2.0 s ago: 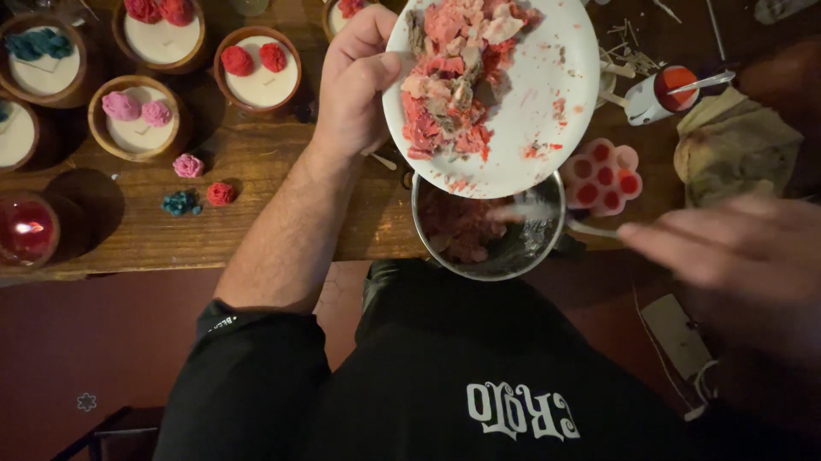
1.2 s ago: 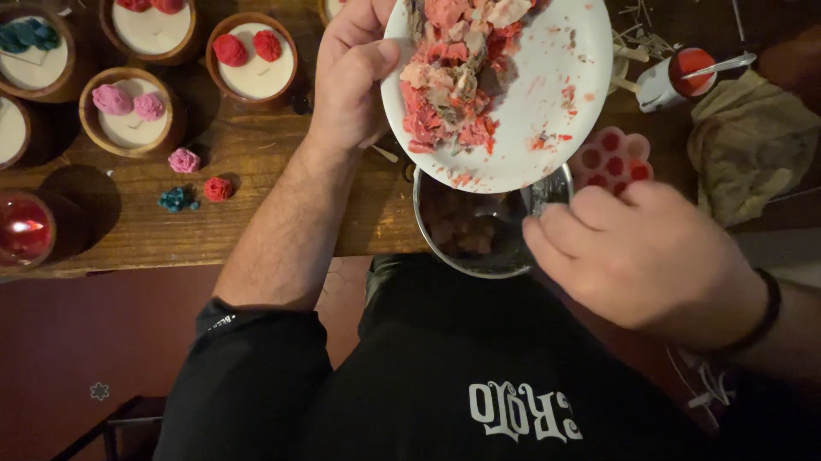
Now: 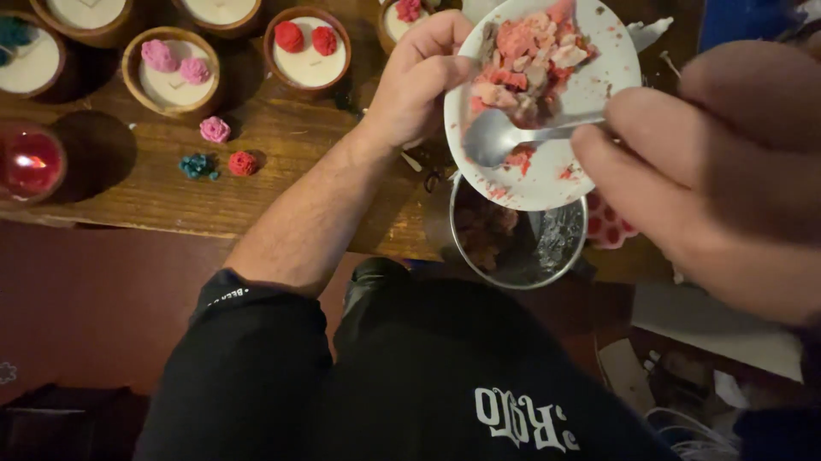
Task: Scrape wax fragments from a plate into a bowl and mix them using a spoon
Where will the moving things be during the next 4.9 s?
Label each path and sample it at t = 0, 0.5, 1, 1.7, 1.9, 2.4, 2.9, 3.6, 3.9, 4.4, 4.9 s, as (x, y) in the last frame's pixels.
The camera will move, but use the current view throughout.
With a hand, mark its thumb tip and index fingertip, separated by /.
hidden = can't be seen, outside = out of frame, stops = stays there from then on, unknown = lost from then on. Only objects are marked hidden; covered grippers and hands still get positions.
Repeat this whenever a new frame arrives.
metal spoon: (554, 129) (584, 154) (647, 155) (641, 202) (642, 208) (636, 242) (610, 259) (602, 262) (611, 251) (658, 165) (610, 199)
right hand: (643, 139)/(605, 110) (654, 173)/(659, 163) (707, 308)/(737, 183) (764, 261)/(710, 220) (738, 300)/(709, 240) (698, 385)/(708, 257) (717, 337)/(679, 272) (717, 301)/(657, 275) (718, 297)/(666, 264) (753, 202)/(706, 202) (731, 232)/(666, 217)

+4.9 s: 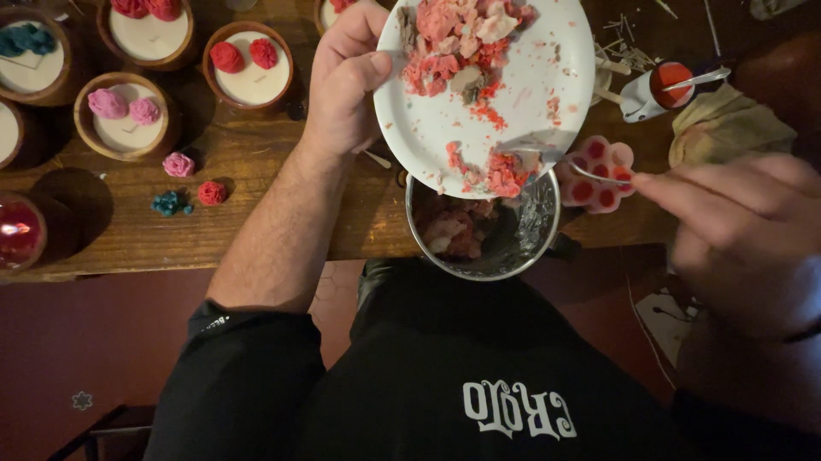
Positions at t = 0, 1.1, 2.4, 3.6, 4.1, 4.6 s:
metal spoon: (577, 169) (579, 183) (582, 29) (508, 61) (544, 95) (527, 144)
pile of pink and red wax fragments: (459, 51) (459, 51) (464, 58) (474, 117) (480, 137) (489, 125)
left hand: (388, 64)/(395, 50) (390, 62)/(394, 54) (391, 65)/(398, 53) (391, 61)/(405, 52) (392, 63)/(412, 46) (392, 63)/(413, 42)
right hand: (713, 186)/(638, 182) (708, 224)/(641, 199) (730, 72)/(632, 37) (637, 74)/(565, 66) (685, 122)/(608, 95) (657, 163)/(583, 138)

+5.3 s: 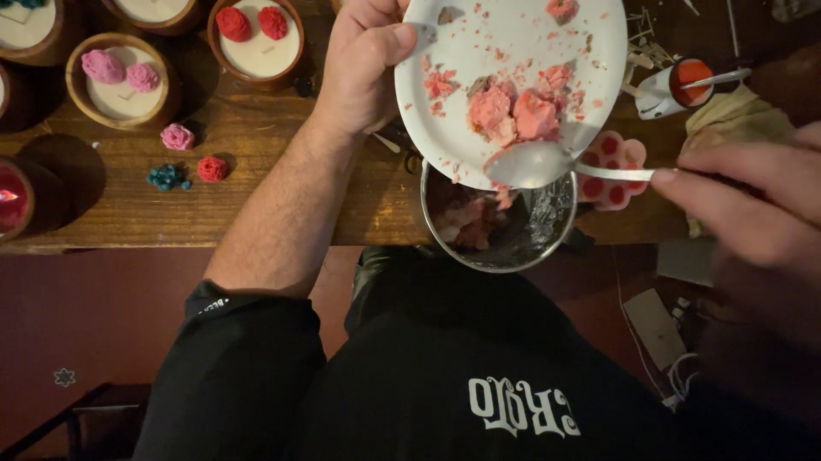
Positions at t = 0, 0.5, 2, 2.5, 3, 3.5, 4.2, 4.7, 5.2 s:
metal spoon: (584, 169) (572, 136) (599, 149) (591, 187) (600, 176) (649, 31) (601, 173) (597, 152) (593, 131)
pile of pink and red wax fragments: (516, 115) (519, 144) (522, 151) (516, 182) (481, 221) stops
left hand: (413, 42)/(439, 13) (414, 41)/(439, 17) (414, 40)/(429, 31) (414, 40)/(427, 32) (416, 41)/(427, 30) (415, 43)/(428, 28) (416, 43)/(431, 28) (416, 41)/(430, 31) (419, 44)/(439, 28)
right hand: (706, 201)/(655, 175) (718, 151)/(639, 140) (739, 175)/(669, 171) (734, 228)/(668, 198) (750, 208)/(681, 194) (769, 107)/(711, 65) (739, 190)/(678, 174) (780, 71)/(756, 19) (720, 189)/(678, 110)

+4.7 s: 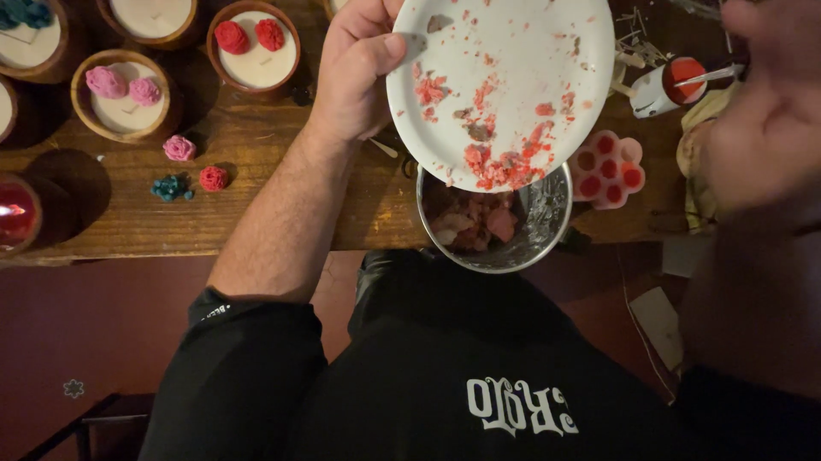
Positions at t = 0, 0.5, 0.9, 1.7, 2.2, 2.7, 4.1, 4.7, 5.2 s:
metal spoon: (586, 150) (581, 129) (586, 76) (597, 147) (574, 199) (593, 189) (658, 63) (621, 148) (588, 192)
right hand: (762, 65)/(734, 15) (708, 183)/(663, 107) (727, 104)/(654, 83) (703, 192)/(665, 148) (696, 212)/(642, 204) (715, 237)/(664, 204) (726, 77)/(723, 126) (752, 231)/(694, 160) (729, 233)/(667, 197)

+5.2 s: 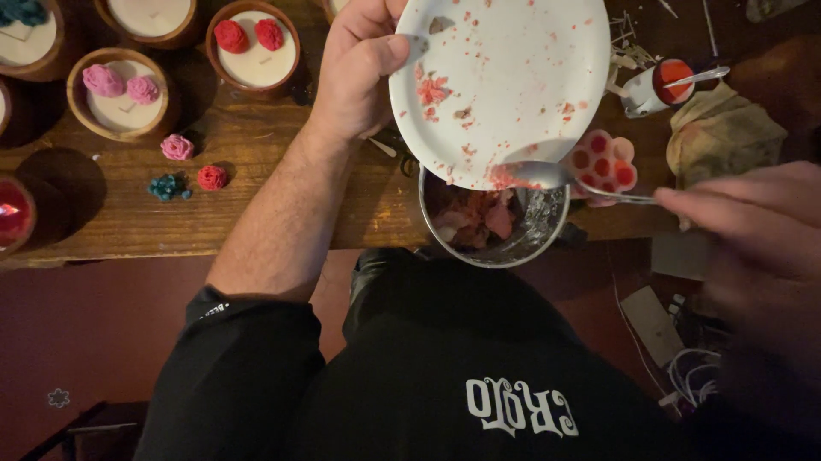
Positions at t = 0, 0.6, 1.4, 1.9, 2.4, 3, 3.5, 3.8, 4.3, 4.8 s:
metal spoon: (588, 188) (620, 48) (522, 83) (575, 139) (562, 6) (578, 53) (572, 159) (592, 139) (586, 157) (522, 145)
right hand: (724, 227)/(664, 192) (701, 74)/(715, 161) (656, 29)/(587, 67) (704, 79)/(638, 102) (720, 46)/(659, 1) (736, 87)/(657, 66) (733, 219)/(642, 149) (738, 151)/(665, 134) (738, 183)/(662, 147) (664, 146)/(596, 139)

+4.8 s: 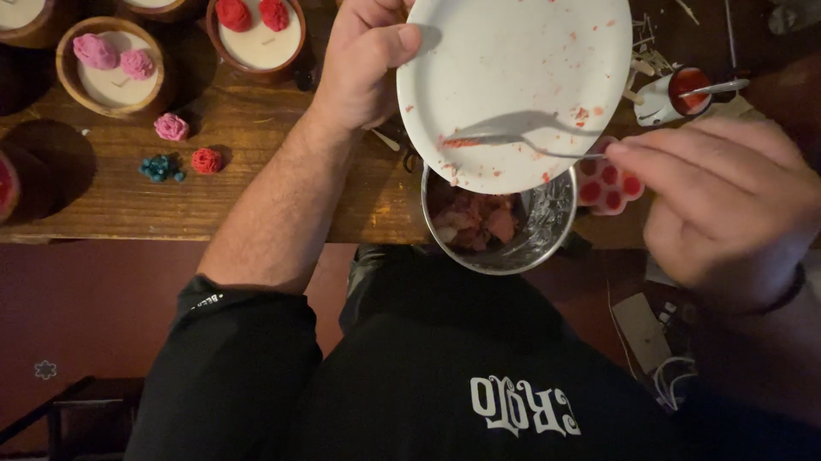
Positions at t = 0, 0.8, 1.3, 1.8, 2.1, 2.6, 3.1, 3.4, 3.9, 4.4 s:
white paper plate: (514, 70) (514, 70) (517, 68) (518, 70) (519, 70) (519, 70) (518, 71) (514, 74) (507, 62) (503, 20)
metal spoon: (536, 149) (576, 142) (621, 143) (601, 196) (651, 150) (625, 163) (656, 147) (585, 214) (527, 241) (527, 232)
left hand: (418, 40)/(438, 26) (420, 41)/(446, 23) (420, 38)/(445, 17) (419, 36)/(431, 22) (421, 35)/(428, 19) (422, 34)/(426, 21) (420, 36)/(425, 22) (418, 38)/(429, 27) (413, 31)/(432, 5) outside
right hand: (683, 160)/(613, 148) (703, 210)/(648, 149) (770, 163)/(700, 145) (716, 208)/(670, 207) (769, 202)/(723, 170) (776, 201)/(719, 160) (792, 171)/(721, 135) (718, 220)/(644, 208) (580, 254)/(563, 241) (575, 220)/(561, 212)

